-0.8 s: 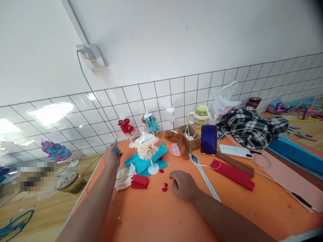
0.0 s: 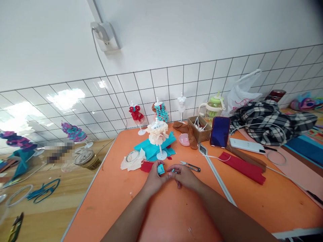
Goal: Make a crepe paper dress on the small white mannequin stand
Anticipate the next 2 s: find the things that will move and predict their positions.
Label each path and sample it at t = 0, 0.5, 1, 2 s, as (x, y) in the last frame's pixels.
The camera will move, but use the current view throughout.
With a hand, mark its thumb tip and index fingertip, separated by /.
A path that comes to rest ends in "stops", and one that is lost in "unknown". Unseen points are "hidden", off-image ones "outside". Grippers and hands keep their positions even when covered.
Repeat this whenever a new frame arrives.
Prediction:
small turquoise glue bottle: (161, 169) (155, 168) (165, 170) (168, 170)
small turquoise glue cap: (174, 171) (172, 167) (187, 142) hidden
left hand: (170, 175)/(164, 166) (164, 168)/(160, 165) (166, 180)/(168, 163) (170, 171)/(170, 172)
right hand: (168, 175)/(167, 173) (174, 169)/(172, 162) (187, 144)/(185, 141) (174, 165)/(172, 166)

